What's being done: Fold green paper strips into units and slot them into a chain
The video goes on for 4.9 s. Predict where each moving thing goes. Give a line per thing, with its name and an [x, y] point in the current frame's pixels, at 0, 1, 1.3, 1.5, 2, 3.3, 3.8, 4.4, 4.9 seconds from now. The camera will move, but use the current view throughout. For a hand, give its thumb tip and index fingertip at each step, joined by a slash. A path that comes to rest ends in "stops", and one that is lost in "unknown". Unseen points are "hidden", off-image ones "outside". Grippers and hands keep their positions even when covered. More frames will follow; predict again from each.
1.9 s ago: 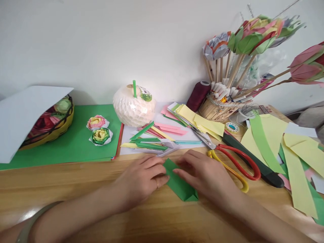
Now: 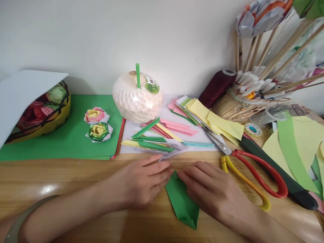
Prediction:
dark green paper strip: [182, 201] [183, 184] [181, 181] [183, 179] [183, 173] [181, 172] [180, 172] [182, 172] [183, 174]
left hand: [165, 182]/[174, 176] [166, 191]/[164, 192] unknown
right hand: [185, 182]/[178, 180] [212, 204]/[197, 193] [201, 196]/[197, 192] [204, 195]/[198, 192] [200, 179]/[197, 186] [196, 172]/[199, 183] [199, 176]/[195, 178] [210, 192]/[196, 183] [217, 197]/[201, 188]

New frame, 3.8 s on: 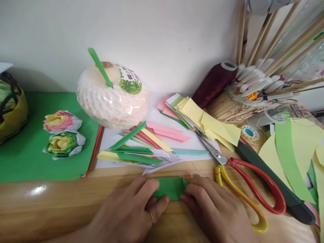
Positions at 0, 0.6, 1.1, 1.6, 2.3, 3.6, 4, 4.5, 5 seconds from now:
dark green paper strip: [169, 188] [170, 190] [170, 193] [168, 211] [168, 194] [169, 195] [169, 194] [169, 191] [169, 191]
left hand: [159, 195]/[155, 193] [141, 215]/[163, 207] unknown
right hand: [189, 197]/[185, 195] [201, 218]/[185, 204] [209, 227]/[191, 212] outside [187, 209]/[178, 192] [188, 204]/[184, 204] [188, 197]/[186, 205] stops

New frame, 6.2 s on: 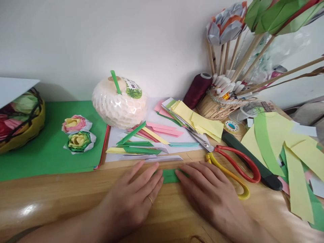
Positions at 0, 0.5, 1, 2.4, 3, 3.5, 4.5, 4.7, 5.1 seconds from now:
dark green paper strip: [170, 176] [165, 175] [164, 175] [165, 177] [166, 176] [167, 177] [165, 183] [172, 176] [166, 192]
left hand: [154, 192]/[164, 181] [153, 202]/[165, 184] [150, 201]/[162, 184] [158, 179]/[158, 185] [152, 170]/[151, 177] [157, 176]/[158, 180] [157, 183]/[169, 179] [147, 174]/[160, 166] [171, 196]/[165, 193]
right hand: [186, 186]/[175, 175] [177, 217]/[165, 178] [176, 211]/[165, 176] [176, 179]/[174, 183] [175, 171]/[176, 173] [176, 179]/[175, 181] [177, 188]/[172, 191] [183, 182]/[182, 191] [171, 194]/[174, 209]

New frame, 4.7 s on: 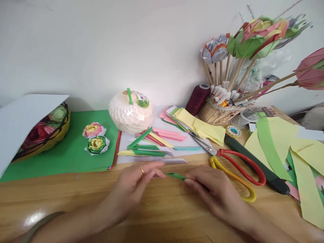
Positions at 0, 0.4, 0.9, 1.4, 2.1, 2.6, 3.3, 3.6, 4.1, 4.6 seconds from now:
dark green paper strip: [177, 176] [172, 191] [175, 190] [176, 181] [184, 157] [149, 148] stops
light green paper strip: hidden hidden hidden hidden hidden hidden [181, 114] [185, 115] [185, 115] [184, 108]
left hand: [154, 173]/[165, 166] [176, 191]/[171, 191] [166, 184]/[163, 196] [151, 177]/[163, 182] [132, 145]/[140, 143] [116, 129]/[122, 130] [124, 135]/[129, 136] [125, 137]/[130, 138] [126, 137]/[130, 138] [132, 159]/[139, 157]
right hand: [187, 181]/[187, 190] [176, 191]/[180, 206] [183, 189]/[189, 196] [192, 180]/[193, 187] [205, 165]/[199, 167] [177, 131]/[172, 129] [186, 119]/[184, 109] [194, 112]/[191, 106] [195, 110]/[194, 105] [199, 118]/[190, 115]

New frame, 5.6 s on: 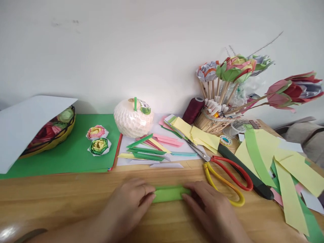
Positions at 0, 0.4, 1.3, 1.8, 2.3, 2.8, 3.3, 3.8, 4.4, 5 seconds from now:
light green paper strip: [169, 194] [168, 192] [170, 193] [170, 191] [175, 190] [167, 193] [163, 196] [167, 197] [168, 190] [167, 186]
left hand: [150, 191]/[155, 197] [149, 187]/[151, 191] [156, 189]/[154, 190] [152, 196]/[166, 190] [166, 207]/[176, 196] [132, 207]/[149, 199] [127, 201]/[145, 197] [152, 216]/[168, 198] [156, 195]/[166, 190] [152, 222]/[158, 214]
right hand: [187, 193]/[183, 189] [185, 189]/[183, 183] [187, 188]/[184, 190] [174, 223]/[166, 200] [180, 240]/[184, 197] [185, 227]/[186, 197] [177, 206]/[176, 187] [179, 213]/[178, 217] [177, 214]/[171, 215] [169, 201]/[171, 210]

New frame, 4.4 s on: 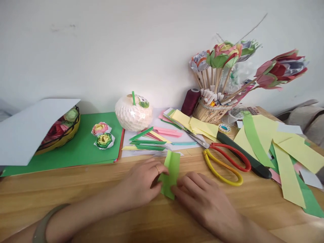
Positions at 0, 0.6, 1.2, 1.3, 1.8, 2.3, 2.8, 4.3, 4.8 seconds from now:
light green paper strip: [170, 174] [169, 172] [169, 171] [169, 171] [169, 171] [167, 176] [178, 196] [175, 196] [175, 199]
left hand: [160, 180]/[168, 175] [156, 200]/[162, 195] [154, 197]/[161, 195] [155, 196]/[161, 194] [158, 196]/[165, 193] [155, 185]/[161, 178] [156, 182]/[164, 179] stops
right hand: [179, 193]/[175, 196] [172, 184]/[174, 192] [171, 183]/[172, 191] [171, 182]/[172, 190] [172, 184]/[175, 186] [171, 195]/[161, 191] [174, 172]/[176, 176] [177, 181]/[171, 187] [178, 180]/[169, 182]

